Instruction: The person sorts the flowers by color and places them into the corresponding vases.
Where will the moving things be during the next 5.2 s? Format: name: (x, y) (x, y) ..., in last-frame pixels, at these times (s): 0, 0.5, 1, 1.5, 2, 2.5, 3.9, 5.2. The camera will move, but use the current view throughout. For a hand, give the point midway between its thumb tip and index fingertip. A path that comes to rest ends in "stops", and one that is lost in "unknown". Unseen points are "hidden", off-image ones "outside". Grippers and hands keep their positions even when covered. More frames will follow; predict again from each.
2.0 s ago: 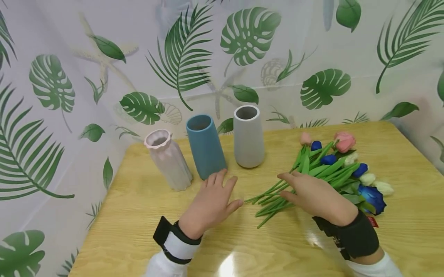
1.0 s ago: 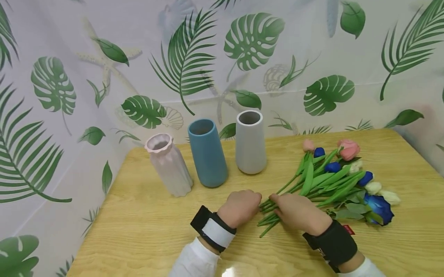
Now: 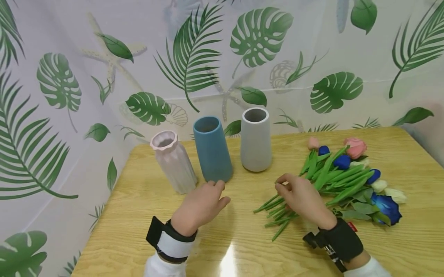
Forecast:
white tulip: hidden hidden (326, 180) (323, 172) (320, 173) (320, 168) (343, 178) (272, 95)
left hand: (233, 192) (227, 189) (215, 183) (214, 184) (211, 184) (206, 183) (251, 150) (257, 144)
right hand: (277, 182) (286, 202) (282, 187) (291, 167) (293, 167) (297, 163) (299, 156) (266, 109)

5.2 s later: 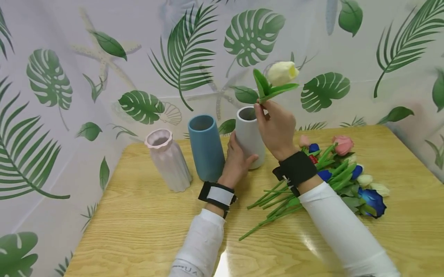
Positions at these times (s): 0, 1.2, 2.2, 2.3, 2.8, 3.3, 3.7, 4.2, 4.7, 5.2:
white tulip: (265, 94) (258, 106) stops
light pink tulip: (304, 143) (304, 143) (304, 143) (304, 143) (304, 143) (304, 143) (304, 143) (310, 158) (308, 155) (306, 153)
left hand: (250, 142) (245, 157) (241, 162) (241, 162) (239, 164) (236, 164) (234, 165) stops
right hand: (259, 107) (279, 178) (281, 184) (281, 180) (283, 176) (279, 178) (279, 179) (280, 180) (275, 165) (283, 151)

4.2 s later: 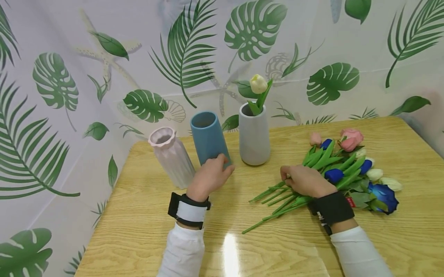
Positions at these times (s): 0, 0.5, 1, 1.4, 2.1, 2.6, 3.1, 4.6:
light pink tulip: (309, 156) (306, 153) (303, 152) (303, 146) (302, 146) (301, 146) (302, 144) (247, 204)
left hand: (237, 162) (236, 162) (235, 163) (235, 164) (230, 166) (216, 181) (198, 189) (180, 154)
right hand: (285, 177) (280, 161) (288, 147) (284, 145) (281, 145) (277, 145) (276, 147) (211, 170)

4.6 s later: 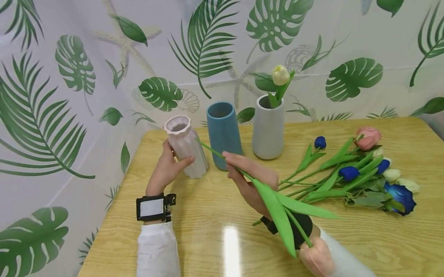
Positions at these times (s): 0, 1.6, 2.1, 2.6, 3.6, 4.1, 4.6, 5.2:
light pink tulip: (269, 197) (188, 115) (183, 121) stops
left hand: (194, 146) (193, 144) (193, 146) (194, 153) (204, 169) (204, 172) (206, 168) (207, 174)
right hand: (232, 162) (190, 134) (200, 141) (207, 158) (263, 191) (267, 191) (256, 166) (266, 159)

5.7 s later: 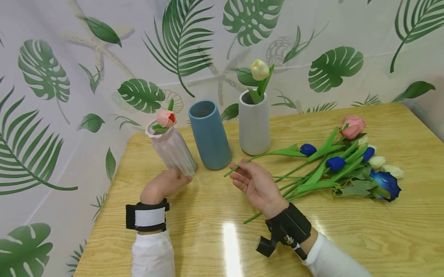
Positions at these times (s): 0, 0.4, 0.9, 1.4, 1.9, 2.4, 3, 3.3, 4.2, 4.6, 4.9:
blue tulip: (275, 152) (274, 154) (271, 157) (267, 155) (265, 153) (295, 159) (283, 175) (282, 174) (188, 106) stops
left hand: (195, 178) (203, 179) (210, 157) (211, 151) (212, 146) stops
right hand: (246, 161) (250, 160) (250, 159) (252, 156) (252, 153) (258, 146) (244, 143) (241, 137) (217, 117) (225, 136) (231, 149)

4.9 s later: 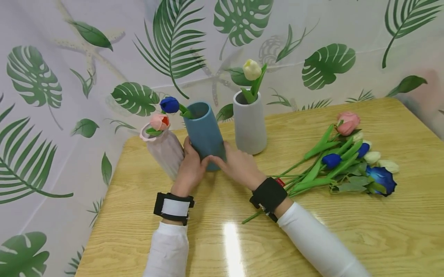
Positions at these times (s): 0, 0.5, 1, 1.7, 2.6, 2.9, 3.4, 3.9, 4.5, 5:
deep pink tulip: (312, 153) (312, 153) (312, 153) (312, 153) (312, 153) (312, 153) (312, 153) (312, 153) (299, 157) (288, 151)
bunch of mixed artificial flowers: (341, 164) (341, 164) (341, 164) (341, 164) (342, 165) (338, 165) (327, 167) stops
right hand: (226, 150) (251, 179) (260, 186) (267, 170) (275, 171) (266, 163) (255, 163) (274, 175) (277, 168) (263, 154)

